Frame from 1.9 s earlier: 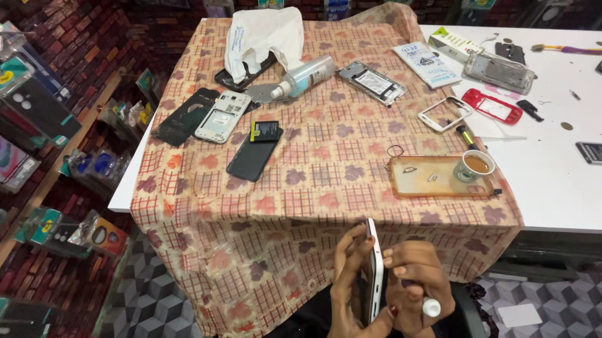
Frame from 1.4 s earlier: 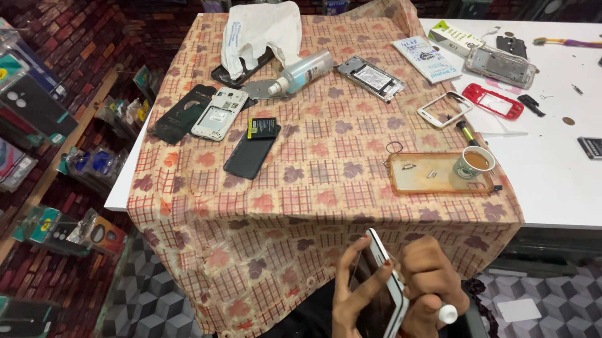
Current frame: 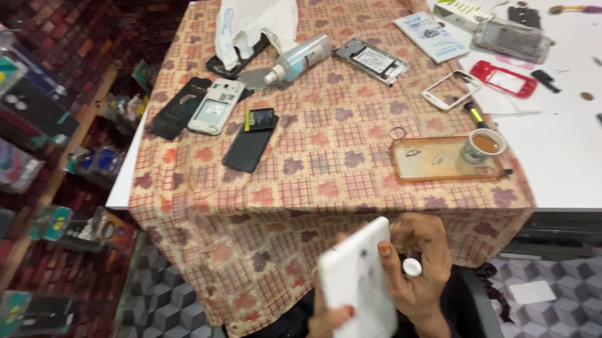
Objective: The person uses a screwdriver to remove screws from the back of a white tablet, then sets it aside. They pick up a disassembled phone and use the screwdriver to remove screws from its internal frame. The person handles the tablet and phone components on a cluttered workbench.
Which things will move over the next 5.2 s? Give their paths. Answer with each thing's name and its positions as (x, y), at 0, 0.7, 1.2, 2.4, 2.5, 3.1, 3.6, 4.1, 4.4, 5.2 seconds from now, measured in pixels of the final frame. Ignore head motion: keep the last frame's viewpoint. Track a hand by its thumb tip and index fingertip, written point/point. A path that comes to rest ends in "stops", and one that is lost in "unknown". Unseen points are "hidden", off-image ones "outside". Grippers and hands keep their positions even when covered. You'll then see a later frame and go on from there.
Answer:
white tablet: (359, 286) (373, 275) (351, 292) (347, 296) (344, 301) (354, 166) (366, 146) (381, 154) (373, 151) (339, 158)
purple and white screwdriver: (411, 266) outside outside outside outside (449, 331) (428, 284) (442, 321) (430, 331) outside
left hand: (351, 304)/(342, 234) (417, 322)/(336, 224) (376, 308)/(334, 220) (369, 324)/(329, 230) (368, 325)/(327, 228) (409, 169)/(368, 105) (420, 142)/(371, 93) (385, 148)/(354, 92) (401, 180)/(405, 130) (389, 174)/(361, 119)
right hand: (381, 240)/(400, 232) (389, 327)/(396, 283) outside/(367, 289) outside/(361, 267) outside/(381, 281) outside/(427, 303) (418, 293)/(413, 257) (429, 326)/(428, 281) (416, 334)/(412, 289) outside

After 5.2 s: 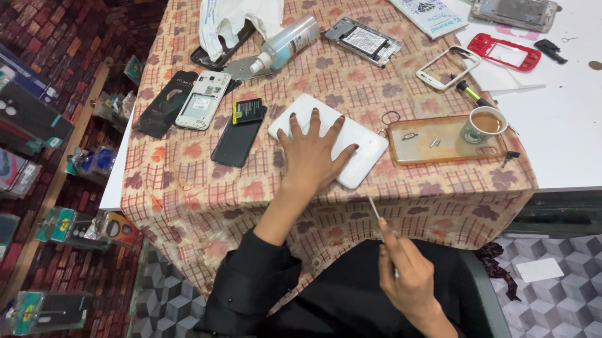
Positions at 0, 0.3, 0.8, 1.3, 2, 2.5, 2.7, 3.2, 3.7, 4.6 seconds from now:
white tablet: (327, 141) (325, 141) (320, 138) (318, 139) (320, 139) (322, 133) (323, 136) (317, 140) (313, 143) (305, 150)
purple and white screwdriver: (388, 244) (383, 242) (369, 229) (374, 230) (364, 229) (357, 216) (355, 215) (355, 223) (353, 226) (376, 245)
left hand: (354, 148)/(339, 118) (350, 144)/(334, 118) (346, 142)/(349, 115) (344, 145)/(347, 118) (348, 144)/(350, 118) (350, 137)/(350, 112) (352, 140)/(351, 114) (344, 145)/(346, 115) (348, 147)/(340, 117) (350, 194)/(339, 146)
right hand: (384, 244)/(384, 218) (379, 241)/(376, 215) (368, 234)/(365, 203) (373, 236)/(367, 204) (366, 231)/(365, 207) (356, 216)/(362, 193) (355, 211)/(364, 193) (357, 220)/(361, 199) (352, 232)/(354, 202) (368, 246)/(361, 205)

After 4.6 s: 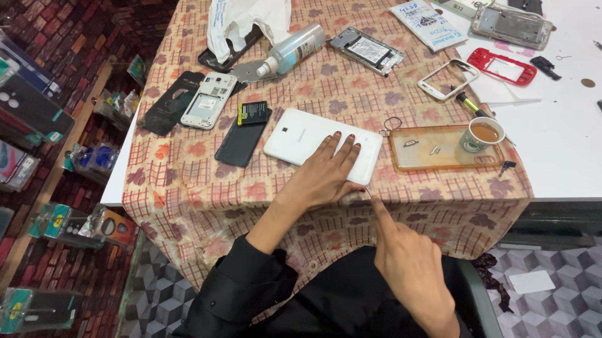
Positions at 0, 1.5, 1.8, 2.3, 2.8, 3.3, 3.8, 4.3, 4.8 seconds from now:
white tablet: (324, 147) (321, 141) (322, 139) (326, 137) (316, 134) (316, 133) (320, 129) (324, 114) (322, 112)
purple and white screwdriver: (389, 231) (391, 223) (389, 218) (395, 215) (374, 206) (359, 200) (362, 186) (363, 162) (371, 149)
left hand: (363, 189)/(354, 145) (371, 178)/(352, 141) (372, 176)/(352, 140) (370, 178)/(356, 142) (329, 165)/(345, 136) (330, 167)/(336, 125) (331, 156)/(332, 118) (334, 127)/(333, 107) (329, 117)/(331, 104)
right hand: (382, 232)/(376, 196) (390, 225)/(390, 195) (390, 222)/(389, 188) (395, 226)/(388, 184) (368, 210)/(366, 180) (354, 206)/(352, 175) (359, 191)/(358, 161) (361, 172)/(363, 137) (367, 157)/(360, 128)

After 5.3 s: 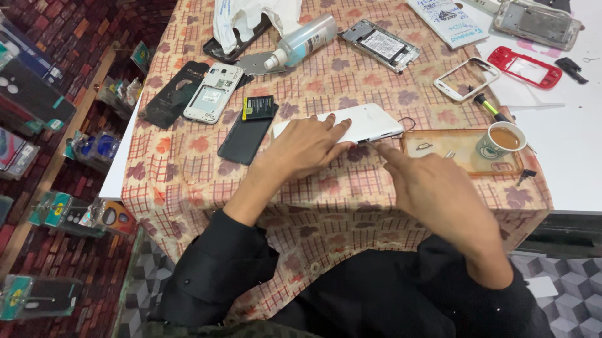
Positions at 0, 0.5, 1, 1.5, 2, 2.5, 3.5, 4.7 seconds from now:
white tablet: (338, 131) (333, 131) (331, 138) (332, 136) (327, 124) (326, 125) (325, 131) (340, 148)
purple and white screwdriver: (402, 171) (389, 178) (388, 191) (392, 188) (399, 164) (401, 152) (400, 199) (415, 224)
left hand: (348, 145)/(344, 120) (347, 151)/(340, 121) (339, 152)/(344, 128) (343, 147)/(341, 124) (352, 148)/(332, 99) (350, 150)/(334, 106) (337, 165)/(334, 126) (350, 175)/(331, 121)
right hand: (395, 171)/(383, 147) (386, 177)/(375, 154) (382, 192)/(376, 165) (380, 187)/(378, 160) (385, 161)/(374, 142) (389, 153)/(375, 143) (393, 204)/(391, 171) (407, 225)/(404, 193)

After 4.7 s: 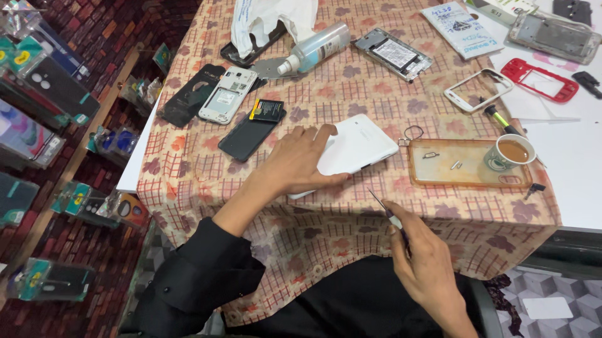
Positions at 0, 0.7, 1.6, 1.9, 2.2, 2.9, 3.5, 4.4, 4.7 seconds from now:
white tablet: (337, 155) (340, 143) (343, 142) (343, 144) (332, 167) (337, 177) (334, 181) (324, 187) (321, 188)
purple and white screwdriver: (399, 227) (345, 232) (354, 227) (359, 227) (399, 243) (390, 241) (378, 243) (365, 249) (361, 250)
left hand: (345, 180)/(331, 130) (349, 157)/(330, 154) (359, 156)/(332, 154) (353, 161)/(329, 156) (339, 194)/(337, 158) (346, 208)/(336, 178) (342, 212)/(332, 184) (309, 231)/(299, 180) (307, 236)/(299, 185)
right hand: (392, 228)/(390, 199) (341, 237)/(335, 206) (349, 228)/(341, 195) (354, 227)/(347, 193) (392, 236)/(387, 209) (386, 237)/(382, 212) (375, 244)/(375, 217) (358, 245)/(363, 217) (363, 237)/(357, 217)

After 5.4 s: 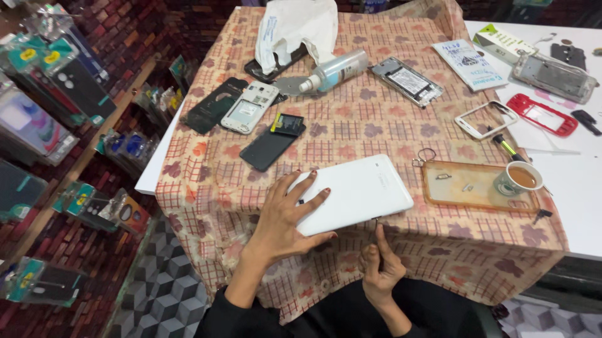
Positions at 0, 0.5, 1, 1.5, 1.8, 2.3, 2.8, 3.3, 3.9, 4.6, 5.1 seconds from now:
white tablet: (351, 195) (342, 201) (343, 205) (344, 205) (346, 208) (348, 201) (347, 190) (353, 153) (355, 181) (338, 224) (339, 222)
purple and white screwdriver: (378, 251) (365, 245) (371, 251) (413, 255) (422, 214) (411, 203) (421, 199) stops
left hand: (332, 237)/(328, 192) (322, 239)/(322, 196) (322, 242)/(320, 199) (322, 242)/(320, 201) (325, 245)/(322, 201) (316, 228)/(320, 191) (311, 225)/(316, 185) (336, 212)/(332, 152) (399, 243)/(393, 193) (385, 281)/(377, 241) (375, 281)/(373, 244)
right hand: (371, 247)/(379, 227) (359, 239)/(369, 223) (369, 251)/(376, 234) (403, 241)/(405, 229) (411, 207)/(415, 192) (417, 218)/(407, 187) (399, 193)/(425, 168) (399, 174)/(392, 120) (399, 244)/(420, 185) (384, 285)/(419, 267) (381, 281)/(418, 282)

